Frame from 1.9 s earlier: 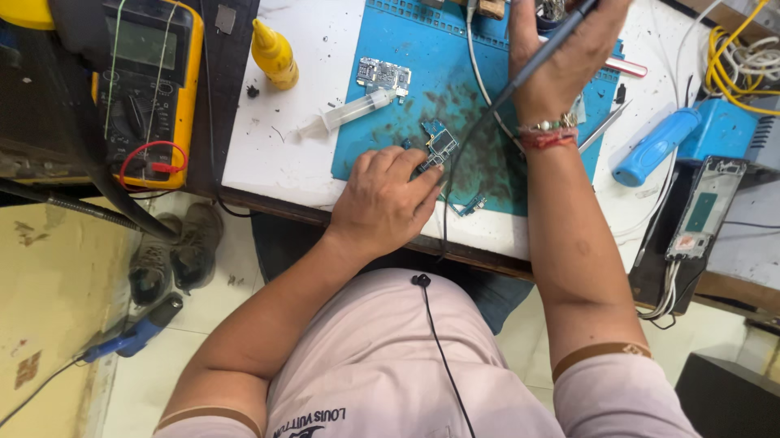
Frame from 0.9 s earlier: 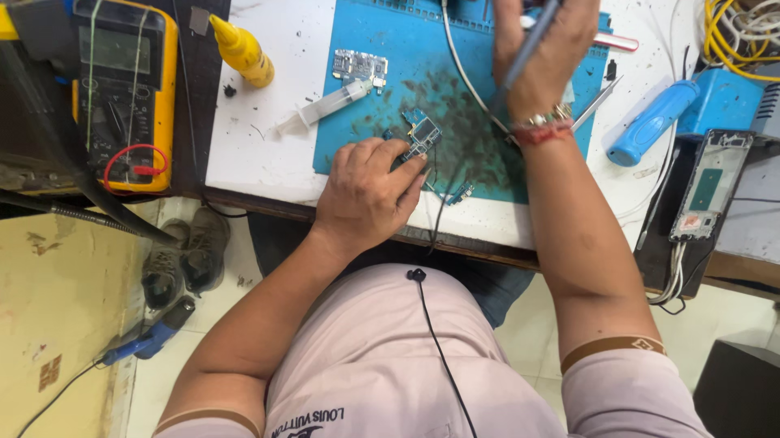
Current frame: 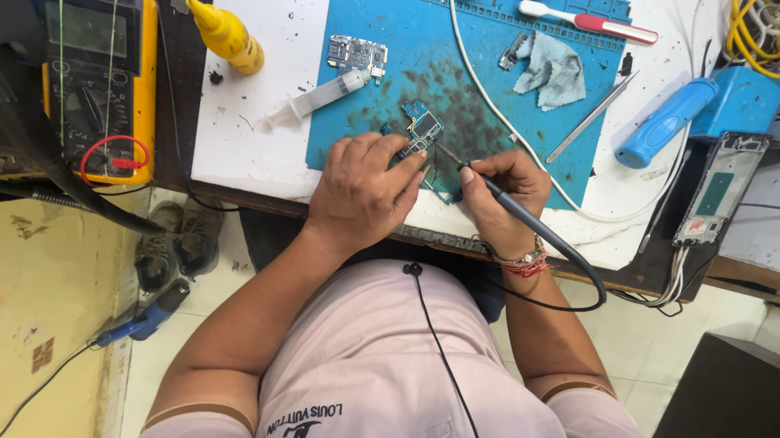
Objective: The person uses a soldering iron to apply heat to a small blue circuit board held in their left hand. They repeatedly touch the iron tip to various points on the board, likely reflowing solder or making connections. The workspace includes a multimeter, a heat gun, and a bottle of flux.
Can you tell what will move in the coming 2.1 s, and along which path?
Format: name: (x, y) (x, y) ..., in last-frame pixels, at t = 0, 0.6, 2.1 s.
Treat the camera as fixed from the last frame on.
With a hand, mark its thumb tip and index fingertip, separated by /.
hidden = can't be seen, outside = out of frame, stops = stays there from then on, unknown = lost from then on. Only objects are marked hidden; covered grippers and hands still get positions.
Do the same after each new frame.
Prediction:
left hand: (420, 178)/(420, 154) (420, 179)/(421, 154) (448, 47)/outside

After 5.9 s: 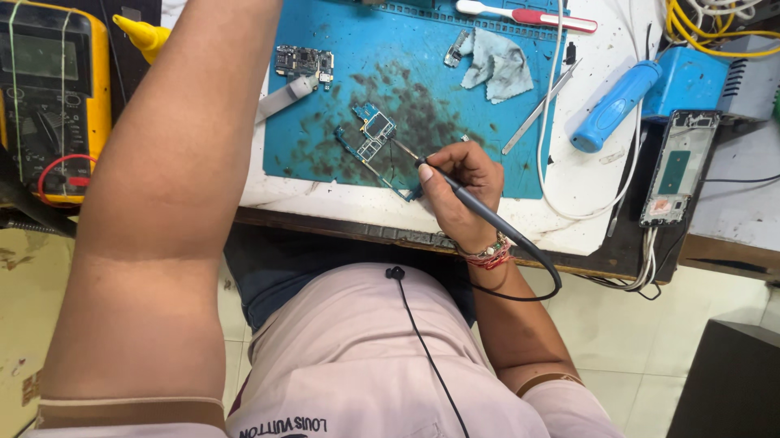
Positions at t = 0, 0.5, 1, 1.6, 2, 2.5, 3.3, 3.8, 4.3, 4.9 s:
grey soldering iron: (467, 198) (469, 199) (468, 200) (460, 211) (452, 224) (444, 224) stops
small blue circuit board: (377, 129) (377, 129) (377, 129) (377, 145) stops
right hand: (426, 166)/(434, 164) (428, 166)/(435, 162) (424, 168)/(433, 166) (427, 186)/(434, 177) (417, 195)/(429, 190) (410, 195)/(423, 191) stops

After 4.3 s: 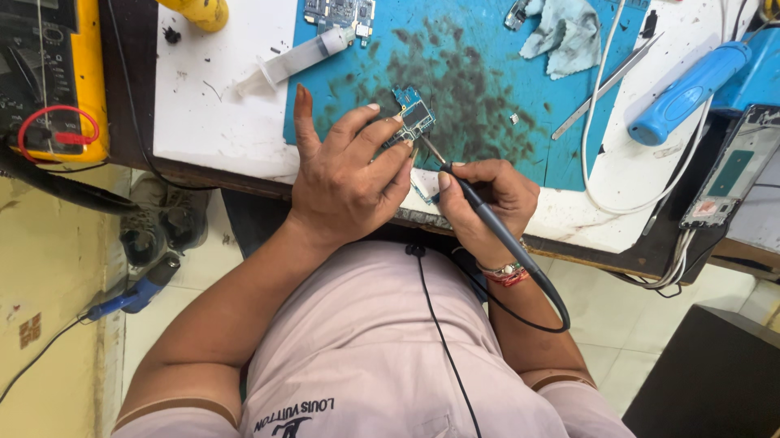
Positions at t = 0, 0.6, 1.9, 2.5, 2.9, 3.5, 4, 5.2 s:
grey soldering iron: (481, 209) (481, 210) (479, 214) (484, 213) (499, 218) (495, 216) (495, 222) (489, 210)
small blue circuit board: (416, 118) (415, 118) (416, 119) (417, 117) (448, 113) (448, 113) (448, 113) (426, 111)
left hand: (405, 162)/(403, 150) (405, 163)/(404, 151) (405, 163)/(406, 151) (411, 163)/(411, 149) (206, 235)/(181, 215) (167, 269)/(125, 242) (230, 219)/(184, 175) (412, 163)/(410, 136)
right hand: (444, 174)/(457, 172) (446, 175)/(461, 172) (445, 177)/(460, 175) (448, 176)/(461, 174) (460, 176)/(473, 173) (458, 180)/(469, 175) (460, 179)/(473, 174) (455, 172)/(468, 169)

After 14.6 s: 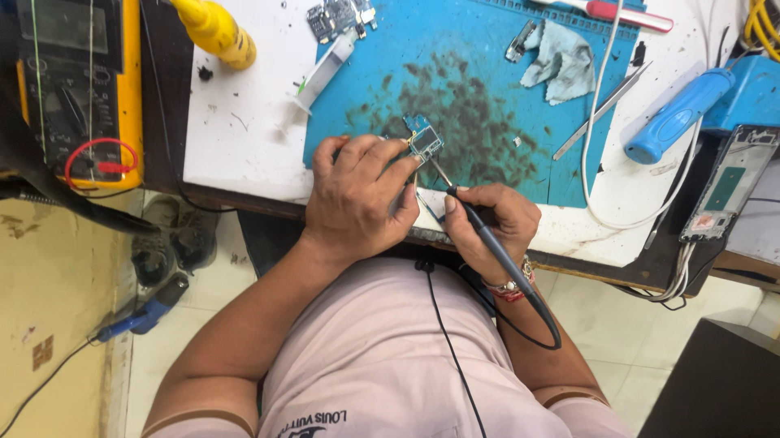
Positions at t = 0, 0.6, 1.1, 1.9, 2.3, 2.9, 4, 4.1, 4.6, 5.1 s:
grey soldering iron: (485, 234) (484, 231) (485, 231) (533, 216) (508, 216) stops
right hand: (452, 193)/(464, 191) (452, 191)/(465, 190) (453, 193)/(466, 192) (488, 174)/(499, 170) (466, 181)/(480, 177) (460, 182)/(473, 181) stops

